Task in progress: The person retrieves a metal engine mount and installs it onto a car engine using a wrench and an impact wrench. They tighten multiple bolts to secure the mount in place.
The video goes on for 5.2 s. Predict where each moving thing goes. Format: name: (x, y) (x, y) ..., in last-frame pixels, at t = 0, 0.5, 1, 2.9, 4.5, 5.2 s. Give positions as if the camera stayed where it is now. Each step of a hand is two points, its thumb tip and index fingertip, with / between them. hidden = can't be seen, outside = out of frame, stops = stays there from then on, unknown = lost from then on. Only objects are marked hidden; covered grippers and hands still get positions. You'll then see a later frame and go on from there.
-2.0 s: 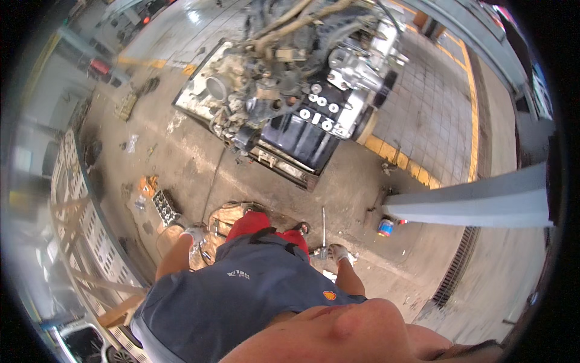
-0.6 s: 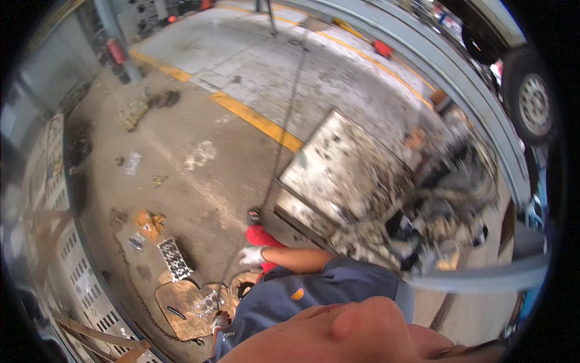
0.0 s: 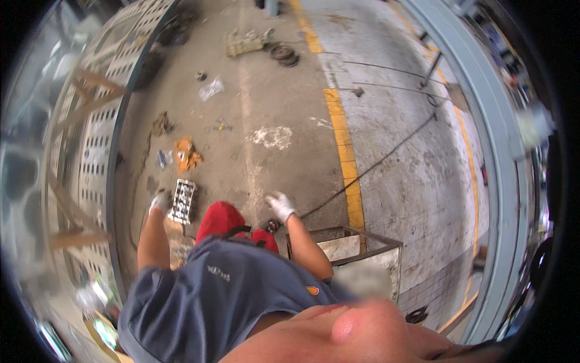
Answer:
left hand: (169, 190)/(168, 188) (212, 166)/(213, 171) (206, 117)/(204, 122) (156, 65)/(158, 69) (143, 34)/(143, 43) (154, 40)/(152, 44)
right hand: (264, 197)/(266, 194) (319, 192)/(323, 188) (312, 126)/(314, 128) (145, 24)/(146, 26) (139, 37)/(140, 39) (133, 30)/(133, 36)

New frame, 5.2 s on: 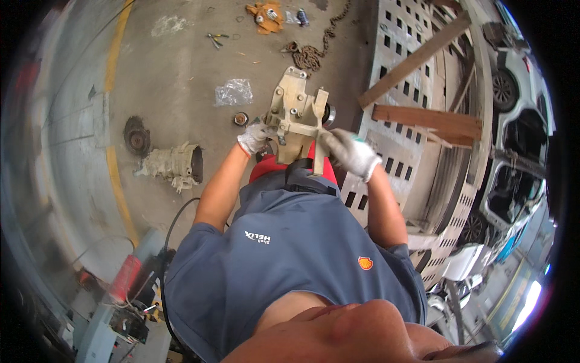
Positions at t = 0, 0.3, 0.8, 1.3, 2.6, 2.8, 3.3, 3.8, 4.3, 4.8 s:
beige metal engine mount bracket: (297, 118) (309, 64) (315, 15) outside outside hidden hidden hidden hidden hidden
left hand: (276, 130)/(284, 122) (278, 93)/(290, 87) (289, 39)/(293, 33) outside outside unknown
right hand: (324, 136)/(330, 135) (321, 51)/(319, 47) (318, 0)/outside outside unknown

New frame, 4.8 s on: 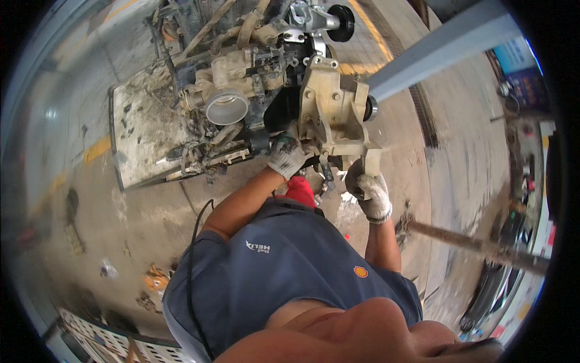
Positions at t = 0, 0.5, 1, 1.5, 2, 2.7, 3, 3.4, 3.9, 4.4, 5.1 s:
beige metal engine mount bracket: (335, 113) (320, 91) (319, 90) (321, 90) (322, 88) (316, 88) (313, 88) (315, 89) (317, 89) stops
left hand: (314, 145)/(307, 123) (287, 125)/(275, 111) (288, 121)/(272, 107) (287, 121)/(273, 108) (286, 120)/(276, 105) (279, 123)/(272, 114) (280, 129)/(273, 131) (281, 126)/(270, 115) (286, 115)/(272, 104) (286, 115)/(275, 100) (332, 168)/(334, 162)
right hand: (360, 179)/(355, 173) (355, 144)/(347, 139) (352, 138)/(348, 141) (352, 141)/(345, 144) (353, 139)/(346, 143) (346, 133)/(340, 139) (340, 143)/(331, 137) (338, 142)/(329, 135) (340, 140)/(329, 135) (343, 131)/(332, 134) (390, 127)/(381, 116)

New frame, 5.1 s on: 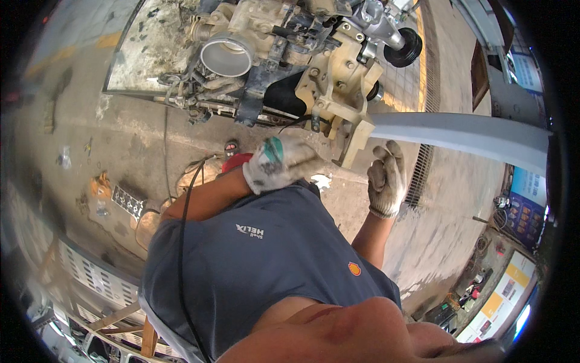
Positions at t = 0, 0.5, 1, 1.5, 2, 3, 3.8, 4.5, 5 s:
left hand: (314, 165)/(319, 161) (333, 219)/(346, 204) (337, 202)/(349, 193) (356, 186)/(367, 173) (369, 183)/(379, 168) (377, 106)/(366, 82) (374, 37)/(329, 16) (345, 54)/(328, 49) (330, 37)/(316, 40)
right hand: (392, 159)/(388, 144) (343, 207)/(350, 180) (349, 201)/(348, 174) (364, 186)/(362, 159) (379, 181)/(377, 157) (431, 168)/(428, 164) (371, 122)/(364, 121) (369, 132)/(366, 129) (367, 130)/(364, 128)

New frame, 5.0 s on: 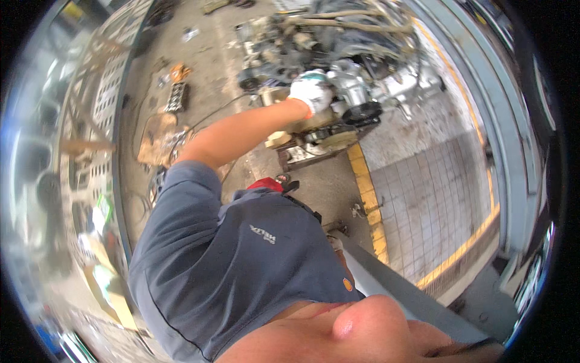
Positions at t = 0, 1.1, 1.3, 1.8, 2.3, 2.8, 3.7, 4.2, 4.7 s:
left hand: (336, 92)/(331, 91) (342, 91)/(335, 80) (318, 93)/(313, 81) (340, 91)/(337, 81) (334, 91)/(330, 83) (332, 91)/(330, 82) (341, 92)/(338, 85) (341, 95)/(336, 81) (333, 91)/(330, 78)
right hand: (330, 236)/(330, 232) (331, 240)/(329, 239) (328, 235)/(324, 234) (325, 240)/(325, 237) (327, 233)/(325, 234) (327, 233)/(324, 232) (339, 231)/(337, 231) (337, 230)/(336, 226) (501, 137)/(503, 137)

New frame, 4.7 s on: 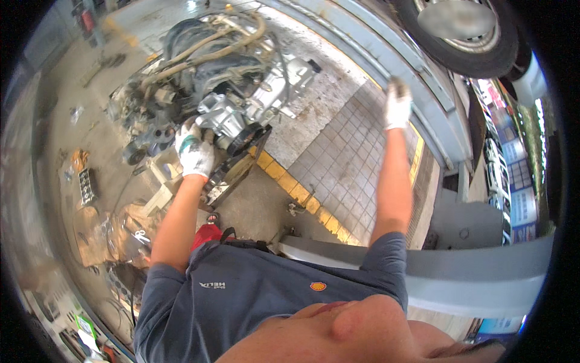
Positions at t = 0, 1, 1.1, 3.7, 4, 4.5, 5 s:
left hand: (208, 131)/(201, 120) (212, 136)/(205, 125) (212, 136)/(204, 126) (216, 131)/(211, 125) (215, 129)/(209, 125) (217, 131)/(213, 125) (221, 123)/(218, 117)
right hand: (391, 82)/(393, 79) (404, 34)/(408, 31) (403, 34)/(407, 31) unknown

